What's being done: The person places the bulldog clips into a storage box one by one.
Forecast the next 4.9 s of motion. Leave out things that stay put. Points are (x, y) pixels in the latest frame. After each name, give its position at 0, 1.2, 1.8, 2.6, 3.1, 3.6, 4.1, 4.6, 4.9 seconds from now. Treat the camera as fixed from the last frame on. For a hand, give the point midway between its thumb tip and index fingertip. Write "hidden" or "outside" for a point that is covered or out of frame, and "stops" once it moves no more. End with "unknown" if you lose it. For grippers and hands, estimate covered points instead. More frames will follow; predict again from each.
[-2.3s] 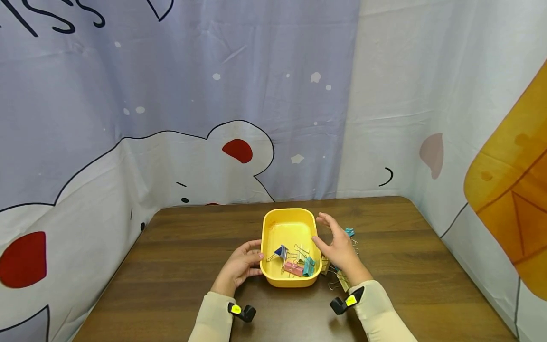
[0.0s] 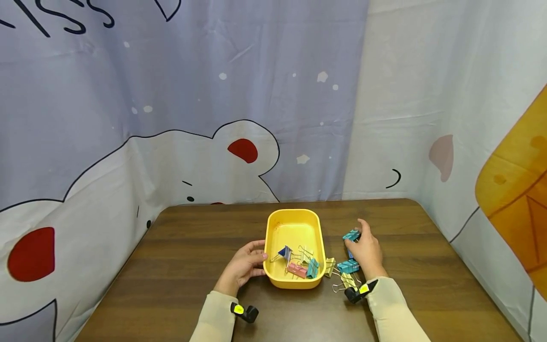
teal bulldog clip: (351, 236) (343, 225) (327, 228) (308, 230) (306, 229) (299, 232) stops
right hand: (351, 227) (343, 219) (326, 221) (307, 224) (305, 222) (304, 221) (313, 219) (335, 220) (345, 223)

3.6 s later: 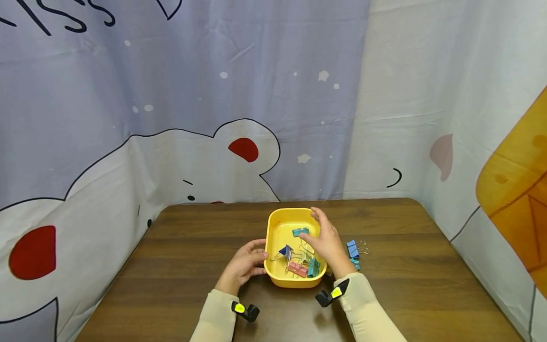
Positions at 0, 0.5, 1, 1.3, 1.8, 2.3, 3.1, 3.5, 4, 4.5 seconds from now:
blue bulldog clip: (353, 249) (353, 249) (353, 249) (353, 249) (353, 249) (353, 249) (353, 249) (351, 248) (347, 236) (335, 227)
right hand: (305, 220) (314, 219) (336, 219) (346, 222) (354, 228) (356, 239) (352, 242) (352, 241) (347, 230) (337, 225)

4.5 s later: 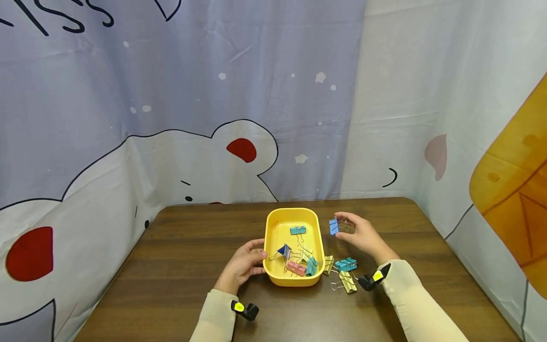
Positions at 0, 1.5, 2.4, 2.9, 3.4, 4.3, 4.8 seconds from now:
blue bulldog clip: (333, 226) (310, 238) stops
right hand: (334, 224) (308, 219) (335, 237) (341, 249) (341, 255) (344, 259) (347, 253)

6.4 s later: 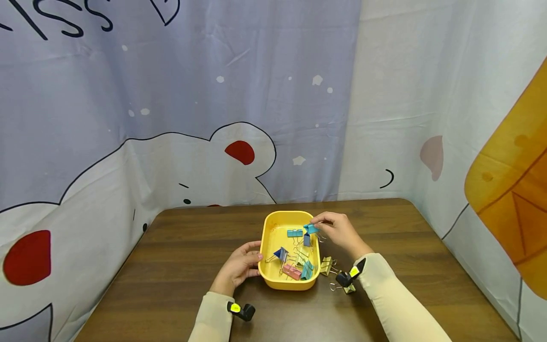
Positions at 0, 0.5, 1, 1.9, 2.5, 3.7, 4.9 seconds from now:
teal bulldog clip: (310, 229) (297, 230) (293, 237) stops
yellow bulldog clip: (349, 286) (349, 286) (349, 286) (349, 286) (349, 286) (345, 280) (342, 251)
right hand: (312, 222) (299, 222) (295, 223) (323, 224) (337, 255) (340, 278) (339, 249)

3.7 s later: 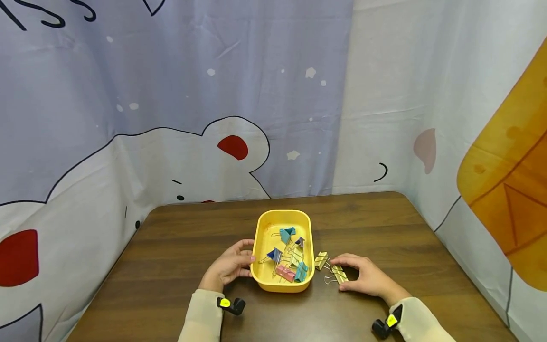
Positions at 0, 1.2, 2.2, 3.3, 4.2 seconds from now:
yellow bulldog clip: (339, 275) (336, 245) (309, 222) (296, 236) (296, 236)
right hand: (334, 272) (333, 244) (307, 221) (313, 207) (318, 244)

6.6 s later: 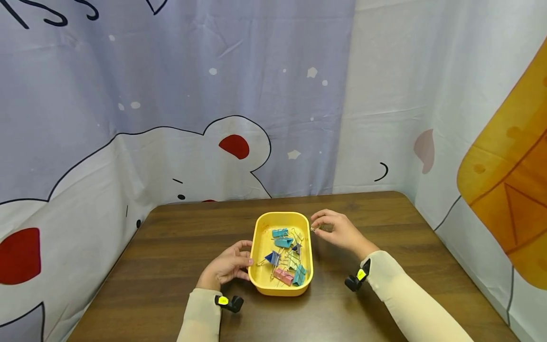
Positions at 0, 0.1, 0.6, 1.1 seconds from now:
yellow bulldog clip: (315, 228) (313, 226) (302, 221) (294, 220)
right hand: (313, 229) (311, 227) (298, 222) (289, 222)

